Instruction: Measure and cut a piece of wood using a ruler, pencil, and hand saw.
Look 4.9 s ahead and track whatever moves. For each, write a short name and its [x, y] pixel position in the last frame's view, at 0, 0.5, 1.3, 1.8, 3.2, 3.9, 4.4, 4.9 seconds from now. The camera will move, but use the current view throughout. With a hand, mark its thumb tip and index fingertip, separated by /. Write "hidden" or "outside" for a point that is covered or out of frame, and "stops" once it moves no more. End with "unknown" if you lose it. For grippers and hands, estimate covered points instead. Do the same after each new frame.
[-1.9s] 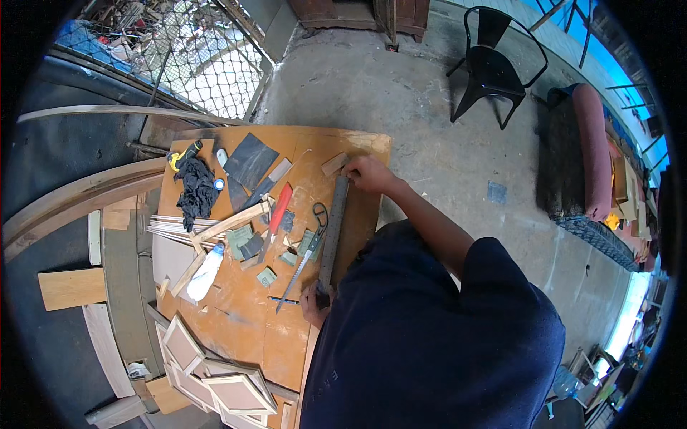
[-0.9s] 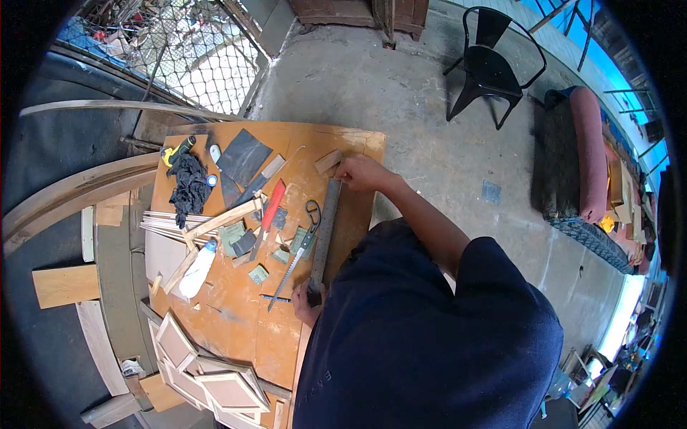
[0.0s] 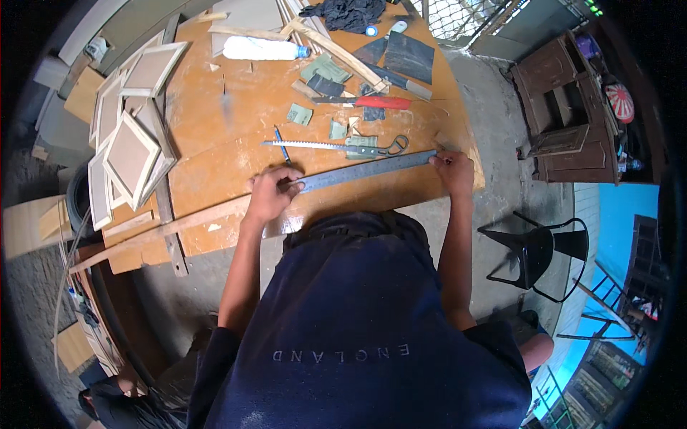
blue pencil: [282, 145] [282, 145] [282, 145] [282, 145] [340, 203] [325, 209] stops
right hand: [432, 160]/[439, 156] [432, 159]/[439, 156] [435, 160]/[442, 157] [365, 133]/[369, 127] [345, 207]/[337, 216] [323, 216]/[324, 198] stops

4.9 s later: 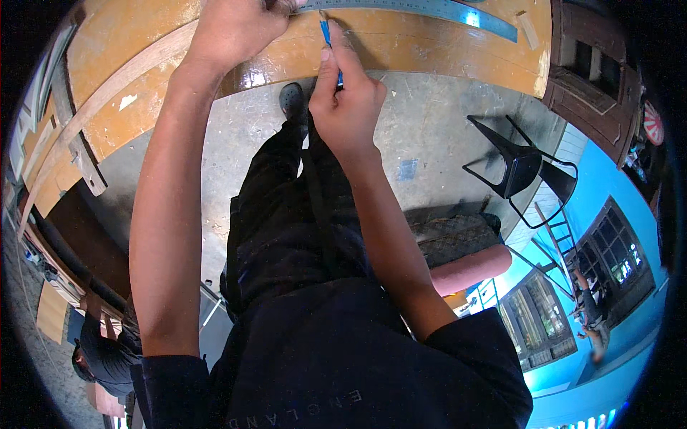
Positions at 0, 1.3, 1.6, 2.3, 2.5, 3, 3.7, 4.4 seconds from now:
steel ruler: [406, 4] [409, 2] [396, 1] outside [448, 3] [412, 9] [439, 4] outside
blue pencil: [331, 49] [414, 49] [468, 47] [442, 34] [440, 40] [404, 90] [509, 44] [451, 7]
left hand: [292, 1]/outside [294, 2]/outside outside [246, 74]/[250, 62] [320, 121]/[318, 111] [347, 167]/[331, 154] [282, 12]/outside [278, 17]/outside
right hand: [324, 55]/[328, 30] [409, 52]/[412, 29] [466, 49]/[461, 42] [402, 24]/[391, 15] [383, 29]/[369, 20] [373, 93]/[365, 81] [483, 20]/[486, 35] outside/[410, 8]

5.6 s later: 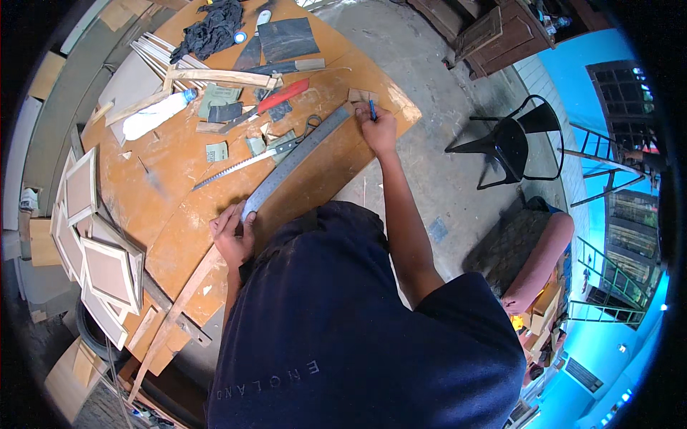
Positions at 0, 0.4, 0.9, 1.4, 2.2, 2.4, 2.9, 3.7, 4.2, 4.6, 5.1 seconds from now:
blue pencil: [372, 109] [370, 109] [368, 107] [364, 105] [365, 104] [364, 106] [370, 104] [354, 101] [287, 172] [282, 160] [276, 158]
left hand: [252, 215]/[243, 201] [258, 207]/[250, 194] [260, 210]/[250, 195] [258, 212]/[249, 195] [258, 213]/[248, 196] [258, 214]/[248, 197] [257, 213]/[247, 197] [261, 213]/[251, 197] [266, 215]/[255, 197] [249, 202]/[248, 193] [267, 191]/[267, 179]
right hand: [358, 111]/[359, 108] [355, 109]/[357, 105] [354, 108]/[357, 105] [351, 105]/[354, 104] [356, 116]/[344, 103] [356, 118]/[344, 105] [355, 110]/[356, 106] [345, 114]/[360, 109] [272, 185]/[293, 174] [271, 178]/[287, 167] [271, 172]/[277, 165]

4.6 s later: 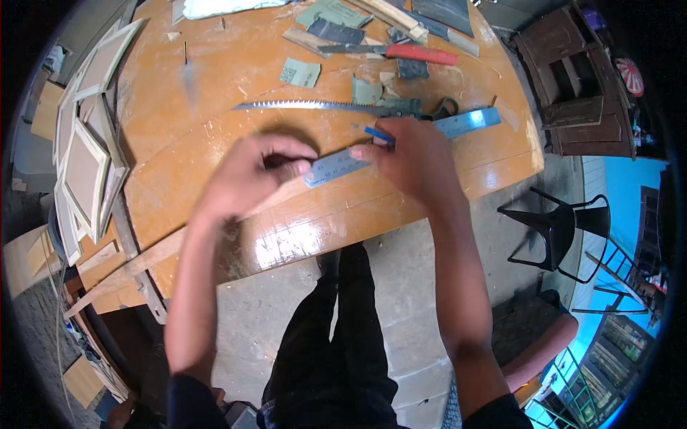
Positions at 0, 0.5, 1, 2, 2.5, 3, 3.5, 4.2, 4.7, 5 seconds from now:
steel ruler: [403, 139] [388, 143] [389, 148] [396, 144] [395, 145] [395, 146] [393, 146] [395, 133] [421, 139] [411, 128]
blue pencil: [381, 135] [375, 129] [376, 138] [421, 205] [408, 210] [408, 205] [408, 204] [405, 201] [398, 197] [397, 187]
left hand: [307, 169]/[310, 156] [339, 166]/[345, 150] [335, 172]/[342, 151] [328, 178]/[335, 156] [328, 179]/[337, 157] [329, 179]/[338, 158] [331, 179]/[340, 158] [332, 168]/[347, 143] [371, 173]/[384, 149] [356, 153]/[359, 131]
right hand: [355, 152]/[380, 147] [360, 143]/[368, 138] [358, 149]/[368, 140] [404, 183]/[418, 189] [392, 188]/[411, 204] [391, 185]/[407, 202] [392, 185]/[409, 201] [394, 180]/[409, 195] [383, 185]/[398, 189] [380, 178]/[395, 177]

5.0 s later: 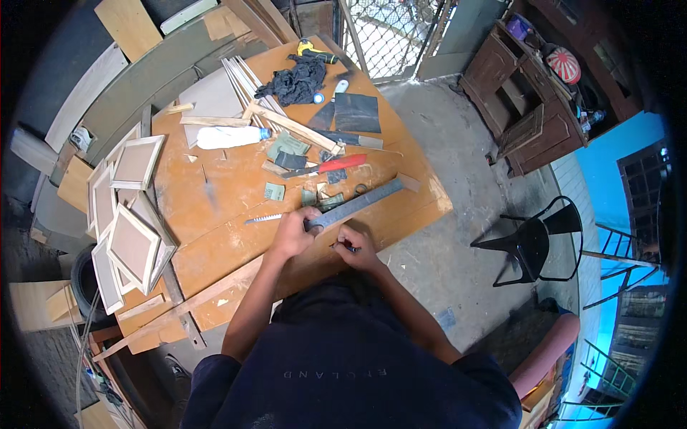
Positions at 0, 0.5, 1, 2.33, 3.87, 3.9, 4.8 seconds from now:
steel ruler: [349, 208] [271, 190] [315, 249] [330, 249] stops
blue pencil: [347, 247] [371, 257] [375, 290] [371, 299] [350, 252] [349, 250] [338, 239]
left hand: [316, 230]/[317, 216] [286, 235]/[284, 225] [303, 259]/[294, 249] [322, 240]/[309, 209] stops
right hand: [335, 243]/[345, 241] [349, 253]/[342, 255] [356, 285]/[356, 286] [357, 298]/[362, 280] [342, 242]/[346, 233] [339, 240]/[343, 231] [326, 230]/[329, 225]

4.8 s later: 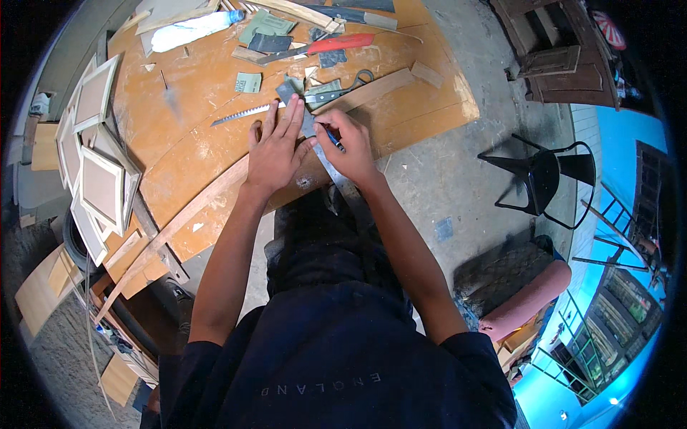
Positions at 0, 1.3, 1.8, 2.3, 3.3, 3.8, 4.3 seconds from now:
steel ruler: [321, 149] [304, 153] [285, 159] [269, 168] [224, 101] [252, 165] [259, 167]
blue pencil: [332, 137] [353, 168] [337, 182] [320, 186] [315, 193] [370, 152] [356, 133]
long thin wooden strip: [243, 167] [228, 180] [216, 192] [194, 214] stops
left hand: [313, 140]/[300, 101] [251, 180]/[220, 152] [244, 184]/[234, 165] [224, 185]/[201, 161] [222, 132]/[225, 133] [273, 162]/[266, 140] [281, 166]/[272, 145]
right hand: [317, 127]/[320, 120] [342, 192]/[339, 166] [322, 200]/[322, 176] [312, 199]/[309, 178] [289, 184]/[299, 162] [348, 148]/[357, 130] [338, 138]/[343, 114]

